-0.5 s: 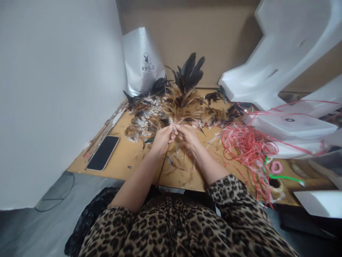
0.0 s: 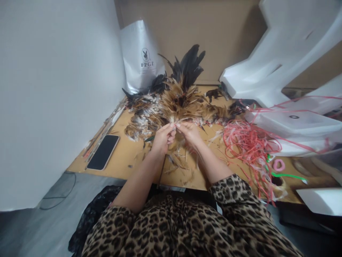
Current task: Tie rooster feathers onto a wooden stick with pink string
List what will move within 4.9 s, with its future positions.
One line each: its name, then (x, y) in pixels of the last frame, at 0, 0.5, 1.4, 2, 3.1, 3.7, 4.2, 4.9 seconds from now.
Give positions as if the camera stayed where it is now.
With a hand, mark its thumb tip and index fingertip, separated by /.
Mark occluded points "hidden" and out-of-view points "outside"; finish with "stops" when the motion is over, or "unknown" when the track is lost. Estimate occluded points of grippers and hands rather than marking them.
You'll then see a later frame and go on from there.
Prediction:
feather duster on wooden stick: (178, 99) (177, 103) (179, 97) (173, 103) (175, 103) (178, 104) stops
length of pink string: hidden (183, 123) (180, 122) (187, 126) (187, 129) hidden hidden hidden
small tuft of brown feathers: hidden hidden hidden (204, 116) (207, 109) (180, 116) hidden hidden
left hand: (176, 124)/(175, 128) (174, 126)/(173, 133) (176, 119)/(176, 124) (169, 122)/(170, 123) (171, 123)/(171, 123) (174, 122)/(174, 124) stops
right hand: (177, 124)/(180, 132) (175, 128)/(179, 134) (178, 123)/(178, 127) (202, 124)/(203, 128) (210, 109)/(210, 114) (178, 119)/(179, 119) (175, 122)/(176, 123) (175, 123)/(177, 124)

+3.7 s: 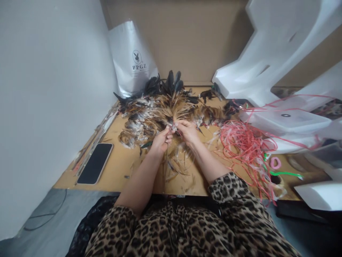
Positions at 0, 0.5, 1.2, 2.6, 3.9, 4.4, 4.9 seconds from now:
feather duster on wooden stick: (174, 108) (173, 108) (174, 108) (173, 108) (192, 134) (182, 129) (145, 79)
length of pink string: hidden hidden hidden (187, 151) (174, 125) (178, 117) (183, 123)
left hand: (170, 126)/(171, 128) (170, 128)/(171, 129) (172, 128)/(173, 130) (173, 126)/(173, 132) (167, 140)/(174, 132) (155, 137)/(157, 136) (140, 119)/(136, 118)
right hand: (175, 124)/(176, 123) (172, 126)/(173, 127) (172, 127)/(174, 128) (172, 126)/(175, 133) (177, 122)/(177, 124) (194, 110)/(196, 113) (228, 135)/(227, 138)

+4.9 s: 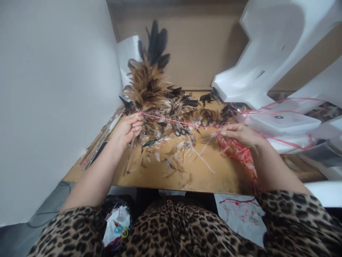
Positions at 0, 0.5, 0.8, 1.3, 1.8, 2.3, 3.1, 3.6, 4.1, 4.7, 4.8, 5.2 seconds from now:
feather duster on wooden stick: (146, 84) (132, 85) (133, 89) (132, 91) (134, 80) (133, 86) (142, 89) (133, 88) (153, 78) (127, 68) (129, 69) (131, 65)
length of pink string: (181, 123) (177, 125) (178, 124) (173, 133) (166, 124) (176, 126) (185, 126) (184, 126) (178, 139) (172, 130) (169, 135) (170, 131)
left hand: (142, 118)/(138, 117) (133, 116)/(129, 115) (133, 120)/(129, 120) (133, 122)/(129, 122) (135, 117)/(130, 116) (135, 117)/(131, 116) (143, 119)/(139, 118) (134, 116)/(131, 116) (150, 116)/(147, 114) (135, 104)/(131, 104) (135, 104)/(131, 103) (135, 101)/(131, 97)
right hand: (220, 134)/(220, 137) (230, 136)/(230, 140) (240, 131)/(239, 135) (248, 133)/(243, 138) (193, 151)/(194, 147) (222, 142)/(221, 142) (244, 140)/(247, 149) (323, 154)/(310, 162) (275, 138)/(281, 128) (207, 139)/(202, 137) (206, 141)/(201, 138) (183, 160)/(185, 158)

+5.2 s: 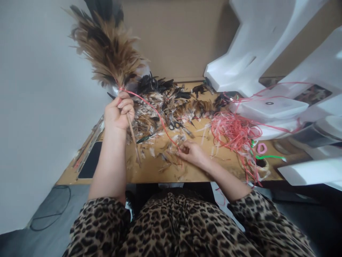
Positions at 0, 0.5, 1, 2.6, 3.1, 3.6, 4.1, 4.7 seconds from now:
feather duster on wooden stick: (111, 54) (113, 63) (117, 73) (112, 73) (130, 76) (154, 68) (173, 80) (173, 95)
length of pink string: (163, 126) (177, 122) (186, 115) hidden hidden (185, 139) (171, 114) (174, 138)
left hand: (122, 96)/(116, 92) (121, 100)/(115, 97) (125, 104)/(121, 102) (120, 102)/(117, 99) (130, 103)/(127, 101) (152, 107)/(149, 105) (170, 116)/(167, 118) (169, 122)/(166, 122)
right hand: (178, 153)/(180, 151) (235, 148)/(236, 151) (279, 128)/(267, 138) unknown

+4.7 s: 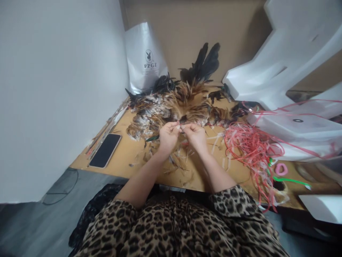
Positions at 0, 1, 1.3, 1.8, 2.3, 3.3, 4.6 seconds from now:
feather duster on wooden stick: (191, 99) (191, 98) (190, 99) (187, 104) (174, 100) (174, 100) (185, 106)
length of pink string: (185, 143) (192, 139) (193, 138) (189, 124) (186, 127) (188, 129) (178, 126)
small tuft of brown feathers: hidden hidden hidden hidden (202, 119) (200, 112) (185, 120)
left hand: (183, 126)/(179, 125) (189, 126)/(188, 125) (189, 125)/(187, 123) (184, 124)/(183, 127) (172, 123)/(171, 123) (171, 123)/(171, 123) (177, 124)/(180, 127)
right hand: (181, 126)/(181, 130) (186, 124)/(188, 127) (185, 119)/(189, 127) (182, 122)/(183, 129) (207, 129)/(208, 132) (201, 118)/(201, 119) (181, 125)/(185, 132)

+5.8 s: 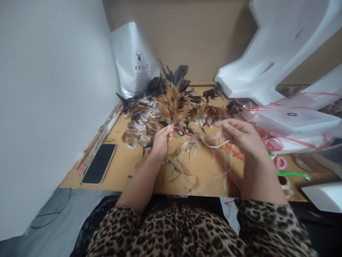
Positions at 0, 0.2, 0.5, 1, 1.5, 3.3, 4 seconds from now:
feather duster on wooden stick: (174, 104) (174, 104) (180, 103) (180, 103) (190, 97) (200, 114) (196, 109)
length of pink string: (200, 141) (204, 143) (181, 129) (176, 128) (190, 151) hidden (193, 158)
left hand: (173, 126)/(173, 129) (173, 126)/(173, 128) (176, 128)/(177, 128) (174, 127)/(175, 135) (176, 130)/(178, 124) (181, 133)/(184, 133) (186, 137)/(184, 136)
right hand: (223, 125)/(217, 127) (241, 126)/(244, 122) (187, 131)/(184, 130) (175, 128)/(175, 132) (177, 129)/(179, 134) unknown

